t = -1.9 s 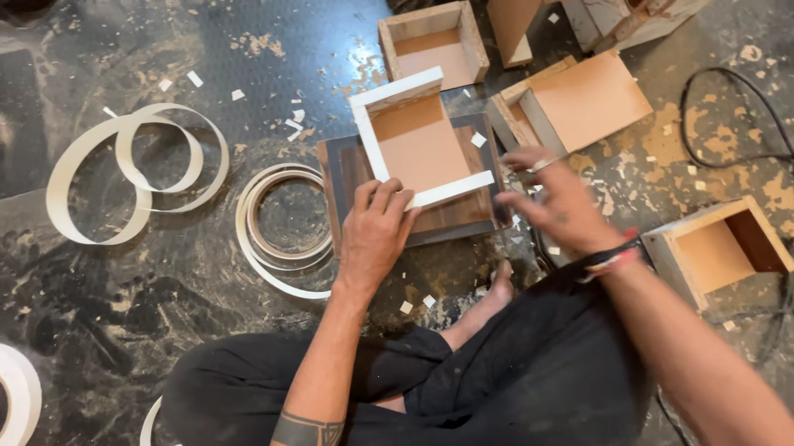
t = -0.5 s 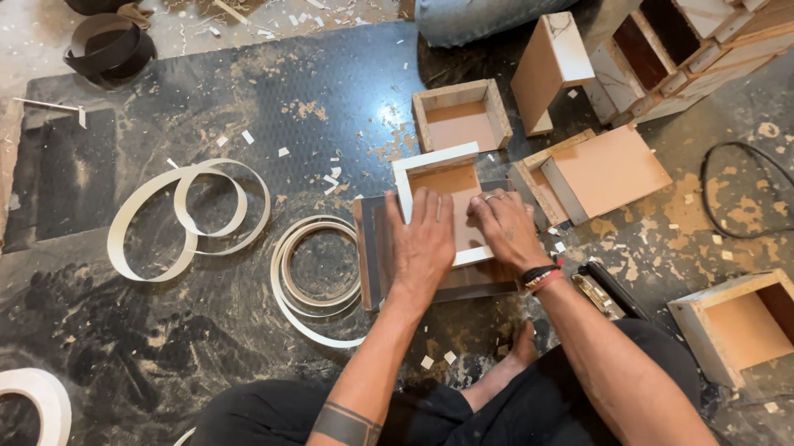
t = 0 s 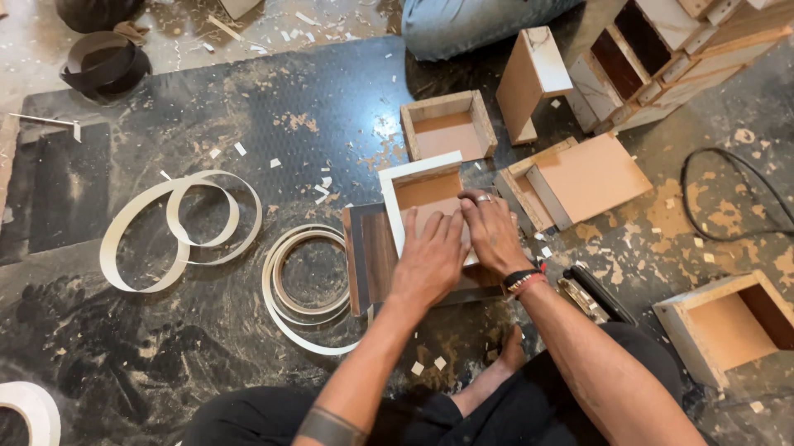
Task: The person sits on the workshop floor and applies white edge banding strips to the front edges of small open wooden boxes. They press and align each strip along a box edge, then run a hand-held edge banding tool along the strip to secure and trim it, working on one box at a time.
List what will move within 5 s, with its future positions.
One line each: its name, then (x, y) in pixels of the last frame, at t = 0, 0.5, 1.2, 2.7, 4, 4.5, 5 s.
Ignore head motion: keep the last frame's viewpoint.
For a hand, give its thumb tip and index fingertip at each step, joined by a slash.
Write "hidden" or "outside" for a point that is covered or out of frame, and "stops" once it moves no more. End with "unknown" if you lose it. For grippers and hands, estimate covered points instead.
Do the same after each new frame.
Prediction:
small wooden box with three white-banded edges: (429, 211) (400, 211) (410, 263) (377, 259) (343, 299) (352, 292) (347, 261)
left hand: (469, 244)/(458, 209) (410, 275)/(402, 250) (459, 337)/(452, 292) (369, 348)/(371, 302) (339, 387)/(342, 351) (340, 395)/(344, 358) (342, 348)/(347, 302)
right hand: (463, 202)/(459, 192) (398, 229)/(404, 191) (458, 265)/(453, 231) (458, 293)/(467, 284) (413, 346)/(435, 347) (440, 328)/(436, 326) (363, 298)/(369, 257)

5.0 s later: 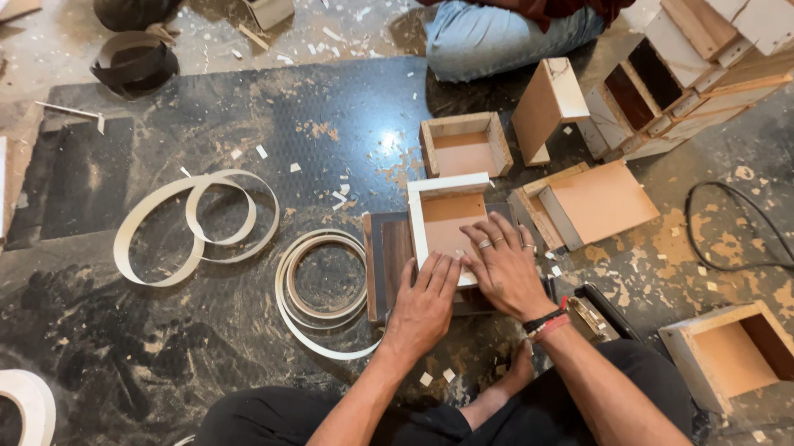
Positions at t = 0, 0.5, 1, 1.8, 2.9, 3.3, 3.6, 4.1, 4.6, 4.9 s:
small wooden box with three white-banded edges: (453, 229) (457, 242) (479, 245) (410, 165) (410, 165) (410, 165) (410, 165) (410, 165) hidden hidden
small open chipboard box: (543, 209) (543, 209) (543, 209) (543, 209) (543, 209) (543, 209) (543, 209) (648, 192) (523, 333) (506, 342)
small wooden box with tan back panel: (599, 203) (599, 203) (599, 203) (599, 203) (631, 182) (617, 175) (620, 189) (538, 178) stops
coil of white edge banding: (325, 289) (325, 289) (325, 289) (325, 289) (436, 250) (412, 230) (363, 254) (334, 340) (376, 364) (363, 363)
left hand: (446, 296)/(455, 259) (450, 301)/(457, 269) (473, 303)/(488, 281) (446, 287)/(414, 270) (505, 269)/(490, 276) (473, 243)/(464, 252) (440, 264)/(430, 276) (447, 355)/(437, 349) (465, 373)/(458, 355) (453, 361)/(448, 342)
right hand: (464, 258)/(467, 228) (496, 259)/(493, 238) (531, 252)/(520, 240) (540, 250)/(540, 234) (686, 174)/(694, 180) (611, 180)/(632, 151) (596, 187)/(602, 172) (673, 197)/(671, 188) (601, 314)/(591, 288) (545, 402)/(554, 307)

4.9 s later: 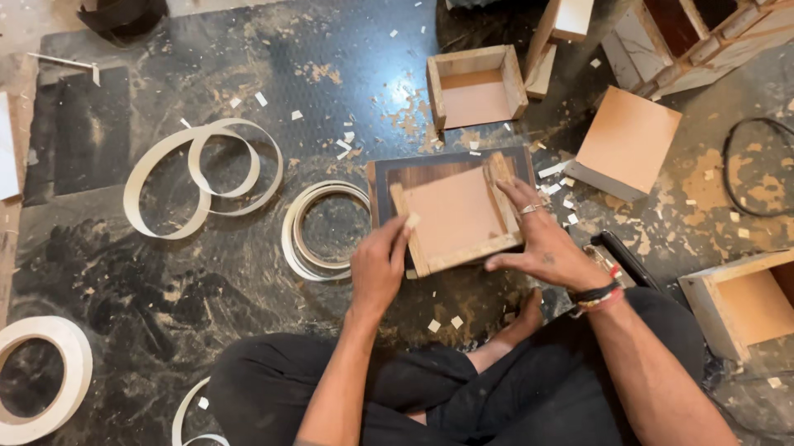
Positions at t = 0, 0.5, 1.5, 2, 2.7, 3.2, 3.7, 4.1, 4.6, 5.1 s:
small open chipboard box: (455, 213) (514, 171) (439, 92) (429, 107) (399, 114) (388, 117) (378, 114) stops
coil of white edge banding: (329, 229) (371, 213) (357, 130) (362, 139) (331, 146) (322, 146) (314, 144) (311, 145) (304, 144) (297, 140)
electric iron with black handle: (610, 266) (610, 266) (610, 266) (610, 266) (482, 152) (433, 130) (398, 132) (383, 135) (369, 134) (367, 131)
left hand: (407, 229)/(405, 216) (519, 207)/(507, 190) (438, 122)/(441, 111) (432, 127)/(433, 115) (406, 140)/(409, 128) (400, 141)/(401, 132) (365, 144)/(364, 136) (354, 138)/(352, 135) (345, 133)/(345, 135) (337, 126)/(338, 126)
right hand: (487, 263)/(500, 183) (540, 219)/(556, 175) (466, 117)/(465, 103) (476, 113)/(480, 103) (485, 129)/(492, 127) (428, 103)/(439, 100) (389, 105)/(403, 102) (368, 106)/(384, 105) (353, 105)/(369, 102) (351, 103)/(367, 99)

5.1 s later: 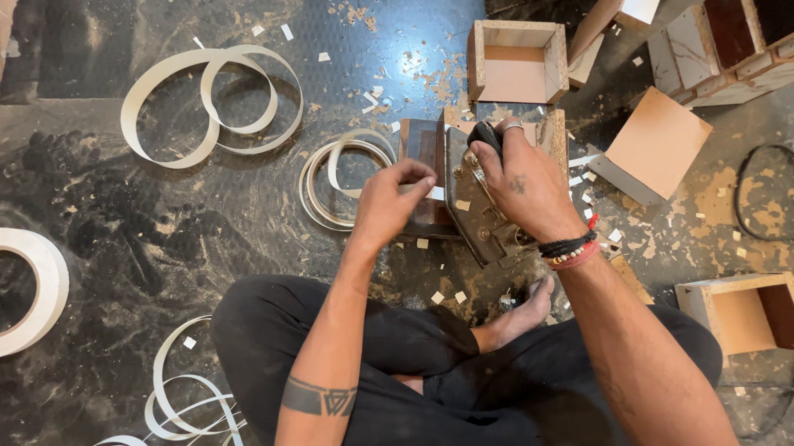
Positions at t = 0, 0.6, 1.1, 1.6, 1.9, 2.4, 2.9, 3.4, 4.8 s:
small open chipboard box: (505, 156) (505, 156) (505, 156) (505, 156) (505, 156) (503, 183) (502, 193) (513, 200) (492, 166)
coil of white edge banding: (350, 180) (345, 205) stops
electric iron with black handle: (491, 197) (489, 203) (489, 203) (505, 205) (496, 207) (519, 228) (623, 263) (614, 310) (616, 295)
left hand: (435, 176)/(434, 173) (384, 192)/(395, 180) (405, 204)/(418, 191) (428, 203)/(434, 188) (420, 196)/(427, 167) (457, 232)/(460, 206) (464, 238)/(464, 231) (501, 263)/(513, 232) (487, 162)/(486, 115)
right hand: (476, 143)/(500, 137) (468, 152)/(489, 160) (468, 149)/(485, 161) (492, 150)/(507, 159) (479, 153)/(494, 163) (512, 179)/(517, 177) (615, 228)/(628, 225) (610, 288)/(628, 282) (522, 134)/(557, 92)

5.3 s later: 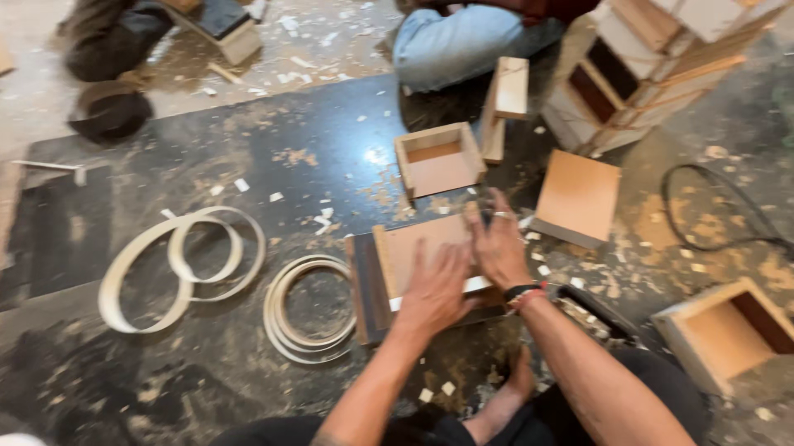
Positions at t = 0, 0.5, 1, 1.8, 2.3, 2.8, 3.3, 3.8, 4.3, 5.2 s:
small open chipboard box: (429, 256) (432, 257) (431, 266) (442, 273) (441, 272) (441, 272) (441, 274) (442, 281) (429, 274) (448, 291)
left hand: (477, 303)/(466, 242) (430, 311)/(417, 270) (430, 319)/(420, 284) (439, 328)/(428, 298) (437, 329)/(427, 301) (436, 329)/(426, 302) (437, 330)/(428, 307) (439, 341)/(430, 311) (419, 326)/(386, 266) (393, 349)/(408, 310)
right hand: (465, 206)/(493, 178) (396, 256)/(399, 213) (487, 239)/(490, 215) (515, 293)/(510, 298) (512, 298)/(523, 297) (508, 300)/(520, 299) (511, 294)/(516, 295) (510, 293)/(503, 303) (453, 281)/(453, 235) (550, 290)/(559, 260)

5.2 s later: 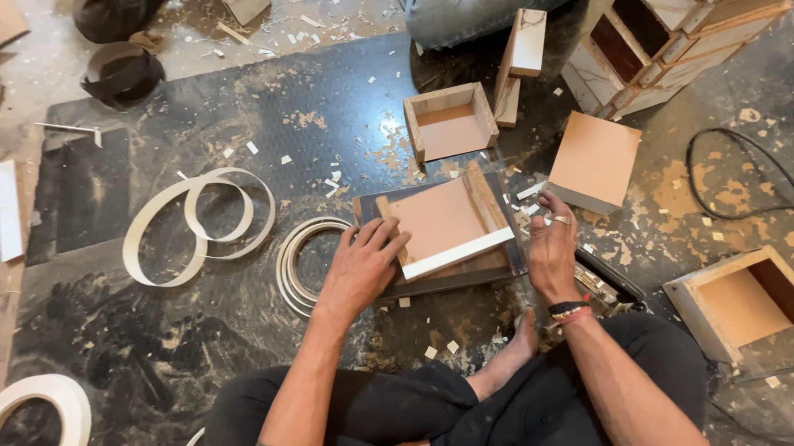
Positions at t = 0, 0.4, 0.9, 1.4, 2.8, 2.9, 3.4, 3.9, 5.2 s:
small open chipboard box: (443, 221) (419, 209) (441, 205) (439, 208) (437, 206) (437, 207) (440, 209) (441, 211) (420, 216)
coil of white edge banding: (319, 265) (319, 265) (323, 262) (322, 265) (326, 245) (325, 246) (327, 253) (326, 256) (316, 257)
electric iron with black handle: (599, 285) (599, 285) (599, 285) (599, 285) (599, 285) (599, 285) (599, 285) (588, 286) (475, 252)
left hand: (389, 269)/(404, 232) (446, 263)/(442, 244) (330, 302)/(335, 282) (356, 309)/(344, 281) (451, 279)/(447, 260) (447, 279)/(444, 257) (438, 269)/(438, 251) (439, 271)/(439, 254) (420, 279)/(422, 256)
right hand: (534, 211)/(546, 186) (485, 253)/(486, 224) (484, 253)/(485, 230) (481, 256)/(482, 233) (458, 280)/(455, 260) (470, 266)/(469, 248) (497, 252)/(498, 233) (582, 247)/(603, 246) (457, 218)/(472, 197)

